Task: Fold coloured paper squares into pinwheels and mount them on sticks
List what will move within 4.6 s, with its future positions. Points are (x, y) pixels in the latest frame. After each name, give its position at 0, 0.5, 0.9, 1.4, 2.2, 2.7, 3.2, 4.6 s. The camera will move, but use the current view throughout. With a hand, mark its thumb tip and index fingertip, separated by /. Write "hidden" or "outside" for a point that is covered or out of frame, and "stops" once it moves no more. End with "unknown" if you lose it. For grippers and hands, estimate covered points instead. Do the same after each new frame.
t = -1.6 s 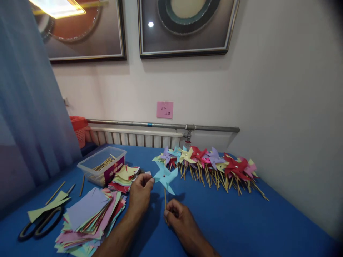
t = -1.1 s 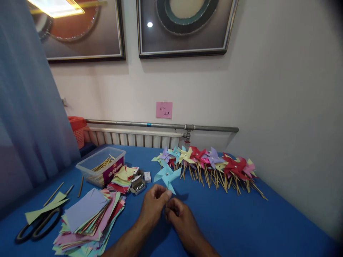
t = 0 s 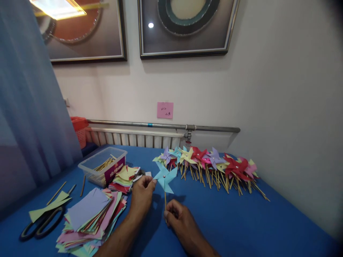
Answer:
left hand: (156, 179)/(154, 182) (163, 185)/(160, 188) (166, 187)/(161, 195) (156, 178)/(155, 181) (168, 186)/(163, 196) (155, 177)/(154, 182) (165, 188)/(161, 194) (162, 181)/(160, 187)

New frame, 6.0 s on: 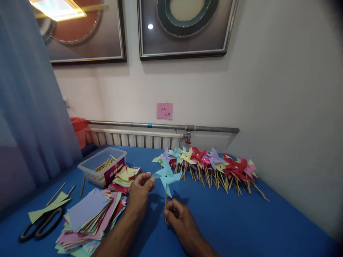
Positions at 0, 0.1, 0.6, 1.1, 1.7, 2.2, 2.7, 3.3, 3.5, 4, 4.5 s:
left hand: (155, 177)/(152, 177) (157, 179)/(155, 179) (153, 175)/(153, 181) (165, 189)/(163, 194) (155, 180)/(154, 182) (168, 191)/(169, 196) (171, 197)/(169, 200) (172, 197)/(169, 202) stops
right hand: (165, 212)/(166, 215) (166, 211)/(166, 214) (165, 213)/(165, 216) (166, 210)/(167, 214) (165, 212)/(166, 215) (168, 207)/(168, 211) (168, 206)/(168, 212) (167, 204)/(170, 212) (167, 202)/(170, 211) (167, 206)/(170, 211) (169, 206)/(172, 211)

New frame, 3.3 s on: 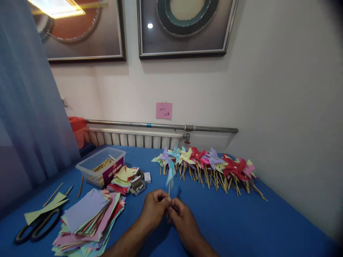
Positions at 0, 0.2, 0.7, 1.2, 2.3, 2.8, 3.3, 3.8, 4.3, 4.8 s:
light blue paper pinwheel on a stick: (171, 173) (170, 174) (168, 174) (168, 174) (226, 162) stops
left hand: (171, 198)/(168, 203) (170, 198)/(169, 203) (168, 197)/(167, 203) (170, 196)/(167, 203) (170, 204)/(168, 210) (170, 206)/(168, 212) (169, 207)/(168, 212) (170, 203)/(168, 211) (174, 197)/(171, 207) (168, 188)/(171, 200)
right hand: (166, 204)/(169, 212) (166, 202)/(170, 211) (167, 207)/(169, 211) (168, 206)/(172, 211) (226, 183)/(223, 187) (225, 183)/(222, 187) (224, 184)/(223, 188) (188, 191)/(191, 201) (155, 227)/(157, 222) (156, 218)/(158, 219)

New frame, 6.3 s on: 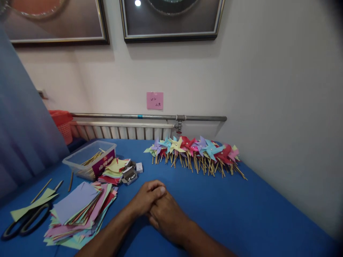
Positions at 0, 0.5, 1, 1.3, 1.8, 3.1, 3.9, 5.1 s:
lavender paper square: (75, 201) (75, 201) (75, 201) (75, 201) (75, 201) (75, 201) (61, 209) (168, 183)
left hand: (165, 188)/(165, 192) (166, 197)/(166, 175) (166, 193)/(166, 180) (164, 189)/(165, 193) (157, 181)/(158, 187) (76, 212)/(81, 204) (50, 217)/(58, 212) (162, 177)/(158, 180)
right hand: (146, 211)/(141, 204) (144, 217)/(138, 190) (149, 207)/(141, 190) (150, 206)/(142, 200) (154, 200)/(149, 199) (157, 190)/(156, 196) (158, 191)/(157, 196) (171, 175)/(167, 175)

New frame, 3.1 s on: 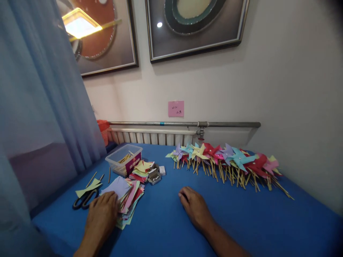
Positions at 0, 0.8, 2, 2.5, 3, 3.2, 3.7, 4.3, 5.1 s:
lavender paper square: (116, 188) (108, 194) (191, 187) stops
left hand: (116, 199)/(118, 195) (102, 197)/(105, 196) (185, 180)/(181, 184) (187, 180)/(183, 183) (184, 177)/(180, 181) (183, 178)/(179, 181) (180, 180)/(186, 182) (182, 181)/(185, 182) (183, 180)/(183, 182)
right hand: (180, 193)/(180, 199) (181, 194)/(180, 199) (194, 180)/(190, 180) (194, 181)/(189, 180) (192, 182)/(186, 181) (191, 182)/(184, 181) (192, 182)/(186, 184) (192, 181)/(186, 183) (192, 183)/(189, 182)

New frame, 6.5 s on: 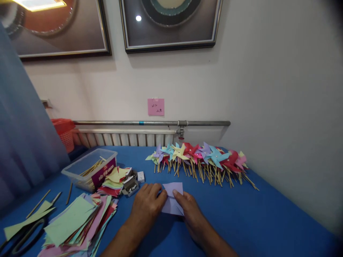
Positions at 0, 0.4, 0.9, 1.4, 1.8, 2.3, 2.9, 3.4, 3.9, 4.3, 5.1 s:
lavender paper square: (172, 198) (172, 200) (171, 196) (170, 198) (169, 199) (169, 199) (169, 198) (169, 205) (167, 213) (164, 196) (167, 198)
left hand: (162, 191)/(165, 194) (162, 192)/(164, 196) (168, 192)/(166, 198) (169, 195)/(164, 198) (166, 190)/(162, 199) (167, 193)/(162, 199) (167, 190)/(161, 198) (163, 194)/(160, 186) (162, 215)/(167, 208) (162, 198)/(162, 189) (166, 200)/(166, 192)
right hand: (172, 189)/(166, 192) (169, 194)/(167, 193) (170, 194)/(168, 193) (169, 196)/(166, 194) (169, 196)/(166, 195) (168, 196)/(166, 195) (168, 196)/(166, 193) (167, 203)/(164, 203) (168, 214)/(166, 216) (171, 191)/(166, 190) (167, 195)/(163, 191)

